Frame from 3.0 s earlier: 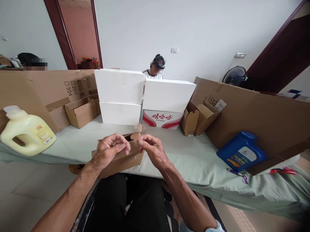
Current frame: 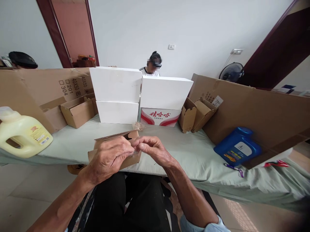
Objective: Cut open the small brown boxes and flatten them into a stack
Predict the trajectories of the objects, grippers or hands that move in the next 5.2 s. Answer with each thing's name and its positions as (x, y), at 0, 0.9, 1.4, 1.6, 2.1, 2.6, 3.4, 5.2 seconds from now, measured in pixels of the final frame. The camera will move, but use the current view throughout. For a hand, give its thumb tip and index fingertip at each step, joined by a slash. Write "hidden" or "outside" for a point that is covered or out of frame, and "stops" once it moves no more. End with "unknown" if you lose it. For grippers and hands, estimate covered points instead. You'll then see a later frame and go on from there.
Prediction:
small brown cardboard box: (116, 153) (119, 148) (118, 148) (116, 149) (115, 150) (114, 152) (112, 152) (127, 149)
strip of clear tape: (135, 147) (150, 124) (140, 127) (139, 128) hidden hidden hidden hidden
left hand: (131, 150)/(136, 154) (115, 150)/(117, 145) (103, 160)/(109, 151) (97, 161)/(102, 151) (99, 162)/(100, 154) (96, 163)/(99, 158) (88, 164)/(101, 147) (112, 134)/(107, 123)
right hand: (140, 145)/(134, 149) (151, 122)/(152, 126) (142, 126)/(141, 128) (141, 127)/(141, 130) (144, 123)/(143, 124) (141, 126)/(140, 132) (131, 156)/(133, 144) (145, 156)/(140, 154)

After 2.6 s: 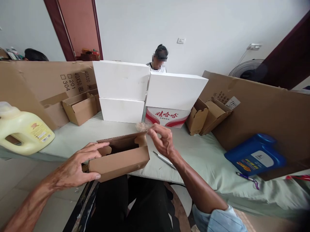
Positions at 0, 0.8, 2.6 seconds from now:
small brown cardboard box: (118, 157) (116, 159) (132, 155)
left hand: (97, 169)/(100, 163) (89, 169)/(104, 150) (116, 137)/(110, 125)
right hand: (148, 129)/(146, 135) (137, 165)/(138, 149) (152, 165)/(145, 161)

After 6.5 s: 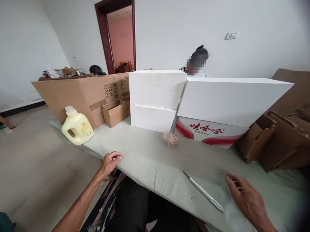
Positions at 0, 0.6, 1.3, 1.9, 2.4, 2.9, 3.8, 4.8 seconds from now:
small brown cardboard box: (115, 113) (117, 112) (113, 126) (153, 195) (156, 184) (152, 184) (154, 198) (154, 197)
white utility knife: (204, 191) (204, 191) (204, 191) (204, 191) (204, 191) (215, 186) (170, 192) (195, 179)
left hand: (122, 156)/(122, 156) (116, 116)/(113, 109) (98, 126)/(96, 130) (132, 158)/(128, 161) (133, 199)/(131, 152) (131, 189)/(127, 155) (131, 199)/(129, 175) (126, 200)/(127, 172)
right hand: (227, 177)/(227, 178) (203, 194)/(203, 190) (220, 191)/(220, 192) (177, 210)/(183, 172) (178, 178)/(176, 165) (220, 194)/(221, 194) (180, 204)/(177, 203) (186, 187)/(185, 181)

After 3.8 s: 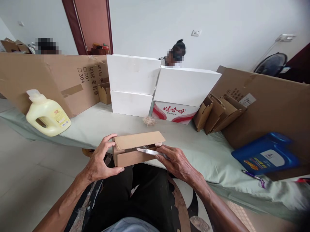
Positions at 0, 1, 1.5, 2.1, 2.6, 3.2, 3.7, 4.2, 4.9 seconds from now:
small brown cardboard box: (138, 150) (138, 151) (137, 147) (140, 145) (137, 143) (140, 148) (143, 151) (144, 147) (145, 134)
white utility knife: (149, 151) (166, 141) (157, 137) (155, 132) (153, 129) (163, 144) (168, 148) stops
strip of clear tape: hidden hidden hidden hidden hidden hidden (136, 134) (173, 117) (153, 121)
left hand: (121, 162)/(117, 145) (116, 164)/(115, 144) (130, 138)/(125, 138) (132, 136)/(135, 139) (121, 123)/(119, 128) (126, 126)/(125, 129) (133, 132)/(134, 133) (133, 152)/(133, 129) (132, 145)/(136, 134)
right hand: (156, 154)/(154, 156) (159, 144)/(159, 142) (153, 139)/(156, 145) (153, 134)/(156, 141) (151, 131)/(152, 136) (168, 141)/(166, 143) (139, 134)/(139, 134) (178, 113)/(176, 119) (154, 121)/(155, 121)

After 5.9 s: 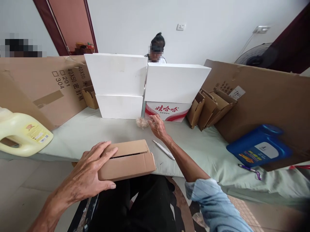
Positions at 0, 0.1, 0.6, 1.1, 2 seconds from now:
small brown cardboard box: (125, 160) (125, 159) (119, 165) (122, 164) (113, 163)
left hand: (110, 175)/(117, 148) (108, 174)/(115, 147) (98, 173)/(101, 145) (99, 171)/(93, 160) (96, 178)/(99, 152)
right hand: (148, 120)/(147, 118) (151, 128)/(147, 124) (142, 179)/(142, 141) (142, 172)/(141, 156) (141, 177)/(145, 159)

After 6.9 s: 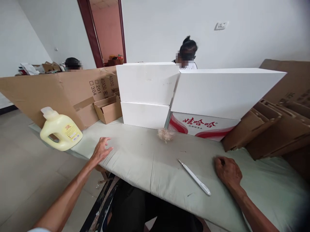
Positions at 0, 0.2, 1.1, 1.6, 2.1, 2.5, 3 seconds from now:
small brown cardboard box: (108, 110) (108, 110) (101, 120) (121, 157) (131, 175) (131, 169) (137, 179)
left hand: (112, 146)/(111, 140) (108, 128)/(104, 120) (95, 122)/(93, 126) (98, 169)/(99, 169) (106, 178)/(105, 157) (107, 175)/(105, 152) (106, 177)/(106, 150)
right hand: (217, 158)/(215, 159) (215, 159)/(213, 160) (216, 160)/(213, 161) (207, 158)/(204, 158) (163, 196)/(163, 158) (153, 190)/(153, 163) (176, 180)/(162, 161)

